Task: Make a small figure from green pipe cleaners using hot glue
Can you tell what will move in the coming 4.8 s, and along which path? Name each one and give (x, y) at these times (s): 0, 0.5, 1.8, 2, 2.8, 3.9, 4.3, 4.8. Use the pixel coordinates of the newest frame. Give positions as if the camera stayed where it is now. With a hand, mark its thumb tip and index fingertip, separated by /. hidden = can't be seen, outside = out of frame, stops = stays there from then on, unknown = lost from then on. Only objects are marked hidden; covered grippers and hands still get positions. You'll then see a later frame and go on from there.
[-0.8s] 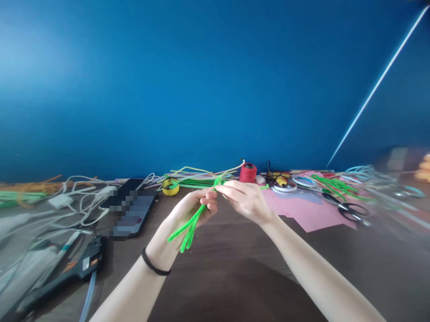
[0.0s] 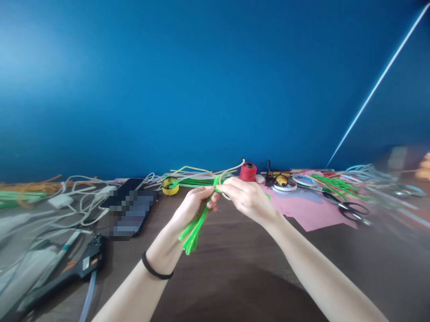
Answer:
green pipe cleaner bundle: (211, 199) (215, 195) (211, 196) (212, 196) (215, 196) (221, 184) (221, 186) (213, 183)

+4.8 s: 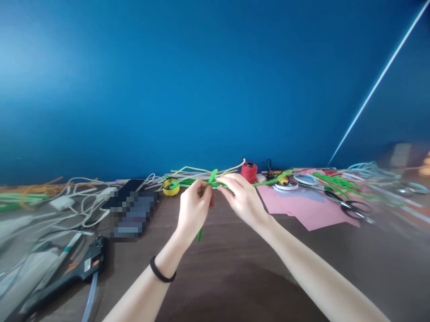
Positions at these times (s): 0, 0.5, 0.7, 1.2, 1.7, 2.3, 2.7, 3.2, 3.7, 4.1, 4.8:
green pipe cleaner bundle: (213, 183) (217, 183) (218, 184) (219, 183) (219, 185) (219, 183) (223, 186) (222, 184) (217, 187) (222, 193) (221, 194)
left hand: (213, 188)/(214, 194) (212, 189)/(216, 192) (210, 189)/(214, 193) (212, 188)/(218, 192) (217, 190)/(224, 194) (214, 192)/(218, 191) (211, 190)/(218, 190) (217, 188)/(218, 189) (220, 187)/(216, 188) (224, 190)/(220, 192) (217, 192)/(219, 194)
right hand: (222, 187)/(215, 184) (218, 185)/(218, 193) (216, 186)/(219, 195) (215, 189)/(215, 190) (218, 188)/(222, 195) (220, 189)/(222, 196) (220, 190)/(223, 195) (222, 190)/(224, 195) (225, 182)/(222, 183) (225, 186)/(222, 188) (223, 190)/(217, 188)

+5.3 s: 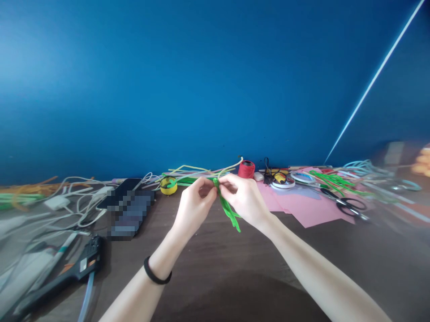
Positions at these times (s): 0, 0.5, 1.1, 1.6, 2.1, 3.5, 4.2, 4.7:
left hand: (216, 189)/(216, 191) (213, 191)/(213, 194) (209, 194)/(207, 196) (214, 190)/(215, 194) (217, 190)/(217, 191) stops
right hand: (220, 187)/(215, 187) (219, 190)/(216, 192) (219, 192)/(217, 191) (217, 183)/(223, 191) (217, 183)/(223, 191) (217, 184)/(218, 185) (219, 186)/(216, 184) (219, 180)/(222, 188)

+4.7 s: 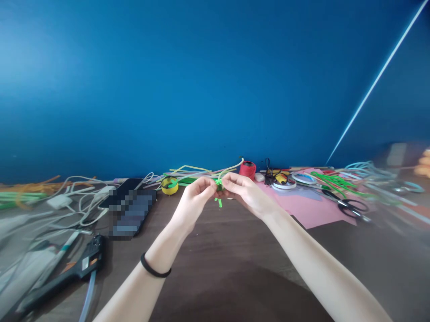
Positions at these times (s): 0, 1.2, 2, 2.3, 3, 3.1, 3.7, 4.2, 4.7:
green pipe cleaner bundle: (218, 188) (217, 186) (218, 196) (219, 197) (219, 193) (219, 196) (220, 191) (216, 189) (215, 188)
left hand: (218, 184)/(216, 189) (218, 186)/(214, 189) (221, 189)/(217, 197) (221, 190)/(215, 198) (216, 187)/(217, 193) (217, 187)/(220, 195) (216, 186)/(217, 190) (209, 180)/(209, 185) (211, 181)/(208, 187)
right hand: (221, 181)/(224, 188) (218, 187)/(221, 186) (219, 191)/(219, 199) (220, 191)/(219, 198) (220, 190)/(221, 194) (220, 188)/(224, 196) (222, 183)/(224, 187) (217, 190)/(218, 189) (215, 194)/(220, 194)

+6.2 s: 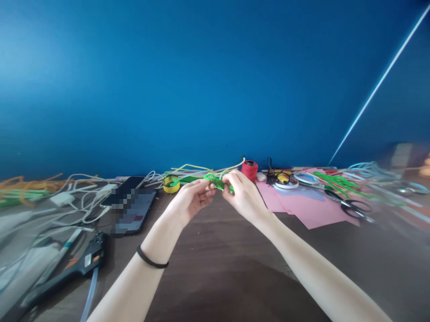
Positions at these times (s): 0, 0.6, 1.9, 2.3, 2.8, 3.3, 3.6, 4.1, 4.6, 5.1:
green pipe cleaner bundle: (216, 182) (215, 181) (220, 186) (219, 187) (218, 189) (220, 191) (220, 197) (218, 193) (220, 190) (217, 182)
left hand: (211, 182)/(209, 184) (213, 181)/(211, 185) (212, 180)/(210, 186) (219, 188)/(215, 191) (221, 193)/(217, 197) (220, 191)/(217, 197) (222, 193)/(220, 200) (219, 198)/(216, 198) (218, 196)/(215, 198) (217, 191)/(215, 195)
right hand: (229, 186)/(223, 187) (222, 187)/(223, 187) (227, 183)/(226, 180) (220, 190)/(221, 190) (222, 196)/(225, 198) (223, 198)/(225, 197) (222, 197)/(226, 200) (224, 200)/(224, 197) (223, 198)/(222, 195) (225, 189)/(223, 188)

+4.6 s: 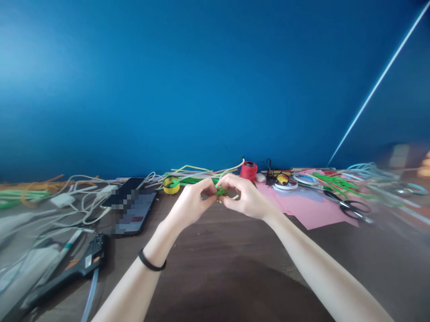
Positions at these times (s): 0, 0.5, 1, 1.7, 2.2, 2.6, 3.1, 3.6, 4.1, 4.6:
green pipe cleaner bundle: (220, 191) (217, 184) (216, 184) (217, 183) (218, 185) stops
left hand: (218, 197)/(215, 199) (216, 192)/(215, 196) (212, 193)/(210, 196) (211, 193)/(211, 195) (212, 193)/(215, 190) (219, 197)/(217, 189) (216, 197)/(217, 190) (213, 193)/(215, 196) (213, 194)/(218, 195) (216, 188)/(216, 191)
right hand: (222, 199)/(221, 196) (225, 190)/(222, 189) (224, 192)/(223, 195) (223, 190)/(220, 185) (223, 193)/(216, 185) (224, 193)/(217, 184) (226, 191)/(223, 185) (226, 193)/(222, 191) (225, 193)/(224, 191) (223, 189)/(225, 191)

